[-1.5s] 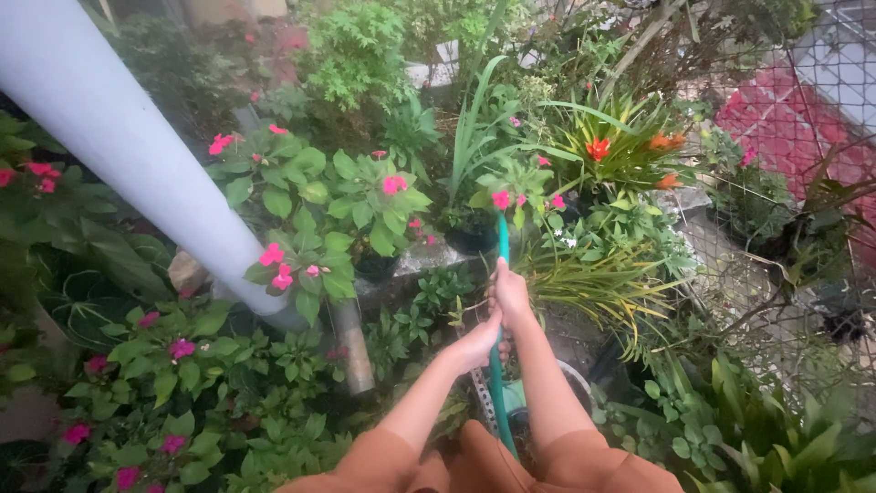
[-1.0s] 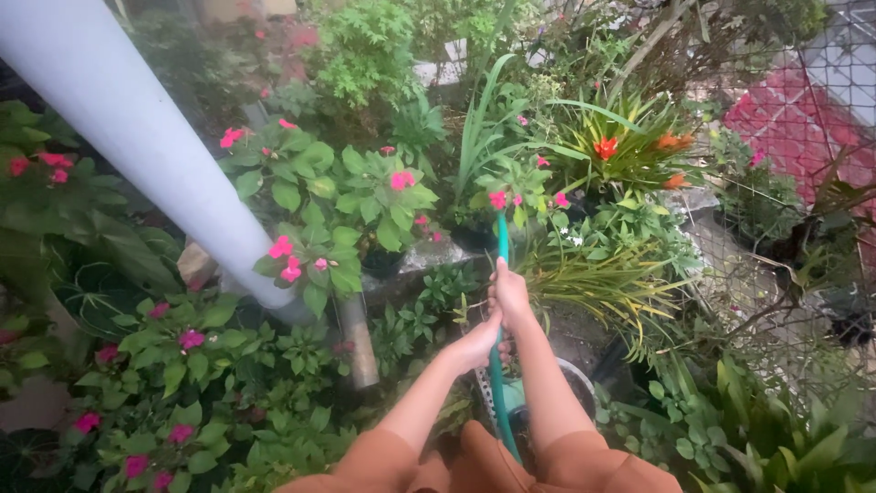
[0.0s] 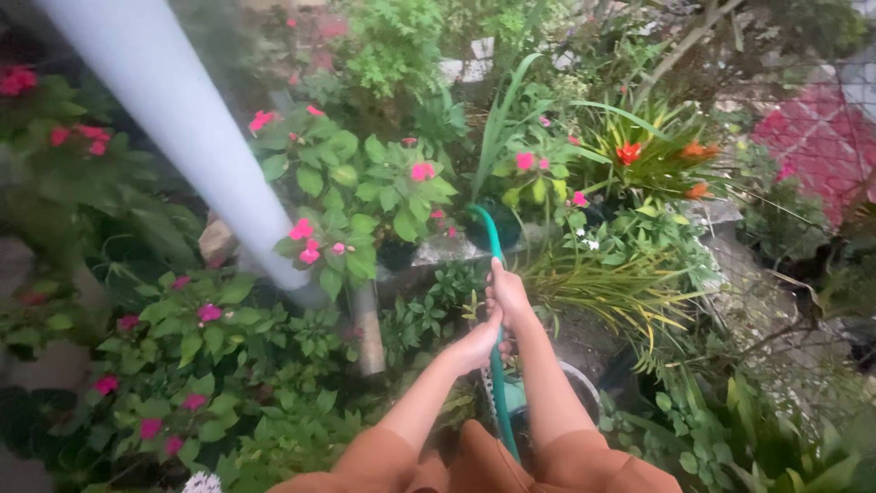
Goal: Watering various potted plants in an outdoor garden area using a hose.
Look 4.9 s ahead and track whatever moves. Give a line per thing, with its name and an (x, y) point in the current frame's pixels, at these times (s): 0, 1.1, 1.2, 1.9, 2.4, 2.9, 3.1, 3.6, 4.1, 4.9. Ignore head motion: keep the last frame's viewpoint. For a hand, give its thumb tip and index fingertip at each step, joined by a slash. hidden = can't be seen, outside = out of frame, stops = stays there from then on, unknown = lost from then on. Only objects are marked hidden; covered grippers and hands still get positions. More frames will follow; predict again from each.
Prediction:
green garden hose: (495, 255) (477, 259) (477, 259) (460, 293) (484, 353) (450, 430) (435, 447) outside outside outside
left hand: (498, 302)/(509, 336) (483, 307)/(493, 336) (482, 307)/(492, 336) (463, 346)/(473, 379) (498, 410)/(508, 441) outside outside outside outside outside
right hand: (495, 259)/(489, 280) (478, 264)/(474, 286) (477, 264)/(473, 286) (458, 297)/(453, 319) (488, 352)/(485, 376) (454, 425)/(460, 449) (438, 444)/(443, 473) outside outside outside

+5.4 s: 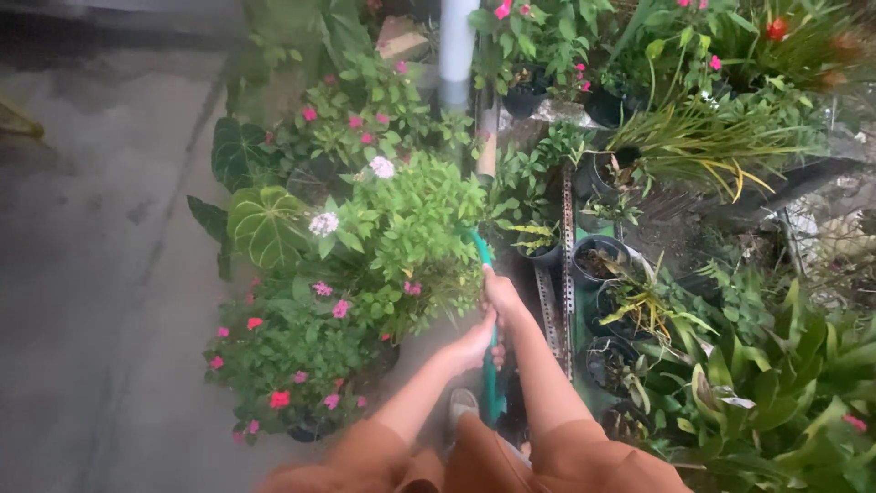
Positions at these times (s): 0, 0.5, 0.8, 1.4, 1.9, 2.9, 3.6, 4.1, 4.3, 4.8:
green garden hose: (486, 260) (491, 267) (491, 268) (487, 263) (491, 259) (513, 240) (515, 233) (510, 229) (506, 226) (496, 223)
left hand: (492, 305)/(500, 333) (497, 314)/(505, 337) (500, 313)/(508, 336) (496, 307)/(503, 341) (496, 305)/(501, 339) (511, 289)/(514, 317) (511, 280)/(513, 312) (508, 277)/(512, 304) (505, 272)/(509, 301) (497, 264)/(501, 292)
right hand: (485, 265)/(483, 289) (491, 270)/(486, 297) (492, 270)/(488, 297) (487, 268)/(485, 289) (491, 264)/(487, 287) (513, 244)/(503, 265) (514, 238)/(503, 258) (508, 234)/(501, 255) (506, 230)/(498, 252) (496, 226)/(491, 247)

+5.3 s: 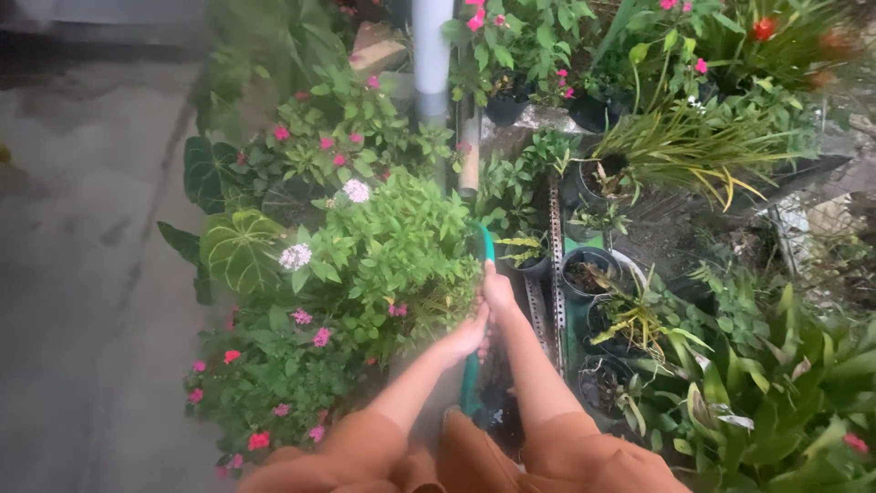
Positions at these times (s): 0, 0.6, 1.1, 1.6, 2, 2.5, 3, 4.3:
green garden hose: (489, 256) (499, 259) (493, 266) (504, 282) (486, 296) (495, 313) (473, 312) (456, 287)
left hand: (486, 303)/(490, 330) (497, 310)/(499, 340) (493, 315)/(497, 347) (497, 333)/(499, 367) (487, 346)/(490, 380) (492, 364)/(492, 398) (481, 363)/(485, 396) (470, 333)/(474, 362)
right hand: (489, 260)/(480, 282) (499, 264)/(489, 283) (493, 269)/(485, 290) (503, 286)/(492, 306) (487, 298)/(480, 319) (495, 315)/(487, 337) (475, 313)/(469, 336) (459, 291)/(454, 313)

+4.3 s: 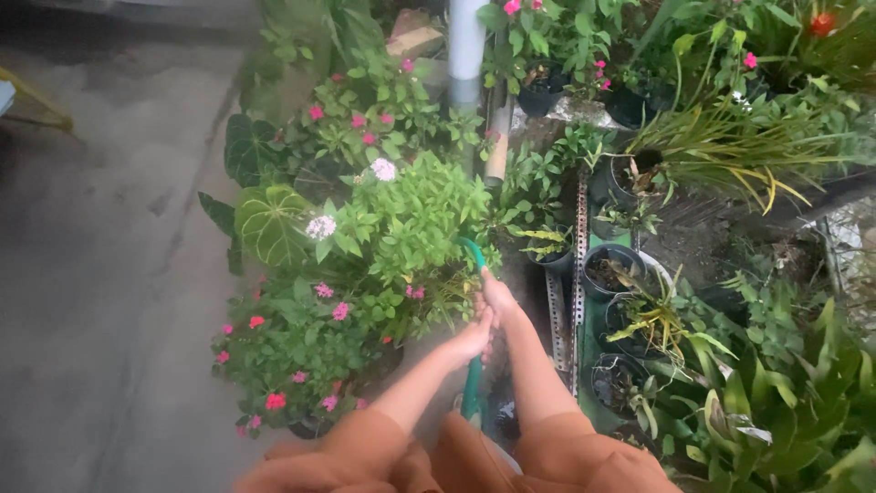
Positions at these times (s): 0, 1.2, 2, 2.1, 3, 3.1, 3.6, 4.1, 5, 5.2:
green garden hose: (480, 263) (501, 252) (503, 249) (503, 251) (464, 321) (455, 331) (403, 353) (420, 357) (414, 377) (416, 382)
left hand: (491, 308)/(493, 337) (502, 300)/(501, 330) (498, 298)/(497, 330) (497, 300)/(498, 326) (434, 370)/(426, 374) (424, 382)/(418, 390) (400, 402)/(405, 440) (417, 408)/(422, 445) (418, 431)/(418, 467) (414, 433)/(413, 469)
right hand: (483, 267)/(476, 288) (502, 256)/(493, 277) (503, 253)/(493, 274) (503, 256)/(493, 276) (457, 329)/(437, 348) (444, 343)/(424, 361) (399, 361)/(387, 385) (419, 364)/(409, 388) (413, 385)/(403, 411) (414, 389)/(403, 414)

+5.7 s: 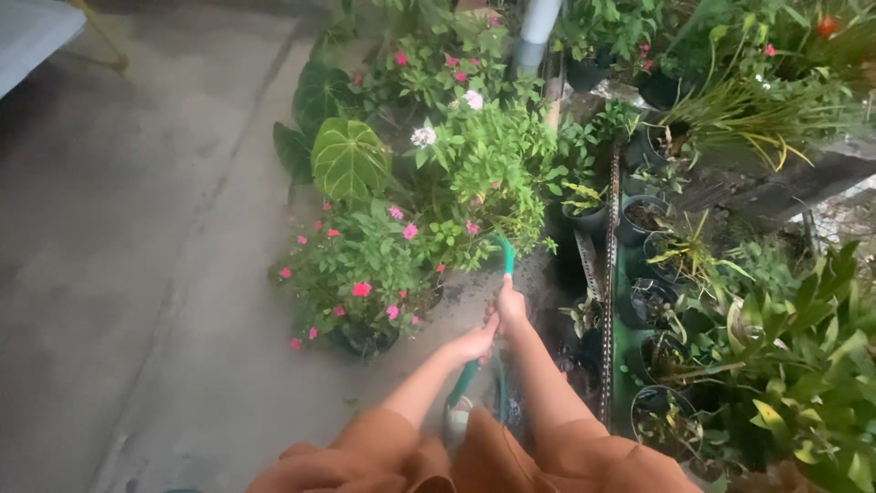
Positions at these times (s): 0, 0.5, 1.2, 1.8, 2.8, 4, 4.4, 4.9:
green garden hose: (508, 270) (495, 263) (484, 263) (489, 236) (474, 214) (477, 208) (486, 223) (486, 231)
left hand: (497, 314)/(493, 343) (486, 310)/(480, 343) (478, 313)/(475, 342) (483, 286)/(483, 315) (471, 258)/(474, 286) (477, 255)/(479, 288) (480, 269)/(483, 301) (485, 277)/(487, 311)
right hand: (509, 275)/(495, 293) (493, 266)/(483, 287) (484, 268)/(474, 289) (489, 240)/(481, 263) (473, 216)/(466, 237) (479, 212)/(471, 231) (485, 226)/(477, 248) (486, 234)/(475, 255)

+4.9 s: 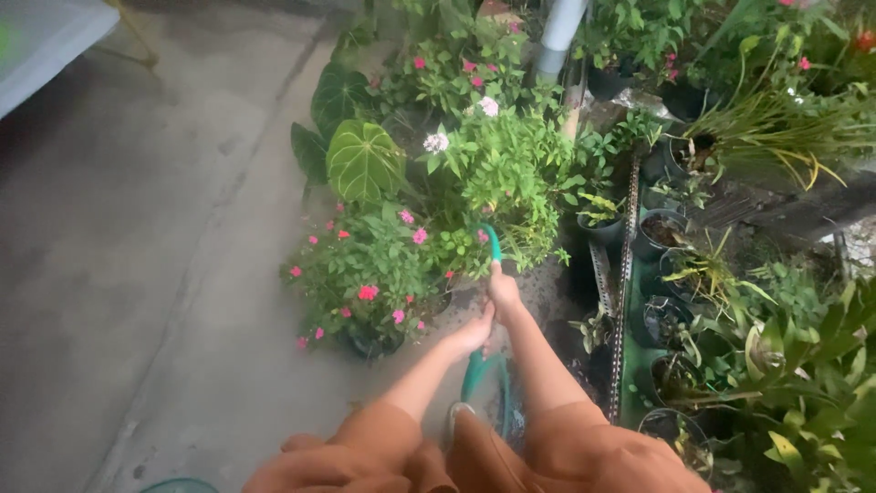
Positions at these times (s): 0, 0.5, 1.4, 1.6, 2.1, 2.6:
left hand: (492, 305)/(492, 340) (491, 303)/(490, 340) (499, 298)/(501, 332) (497, 294)/(498, 323) (504, 299)/(504, 331) (507, 291)/(504, 321)
right hand: (495, 260)/(483, 281) (492, 262)/(483, 285) (496, 258)/(489, 280) (497, 250)/(490, 274) (506, 259)/(497, 282) (510, 249)/(501, 272)

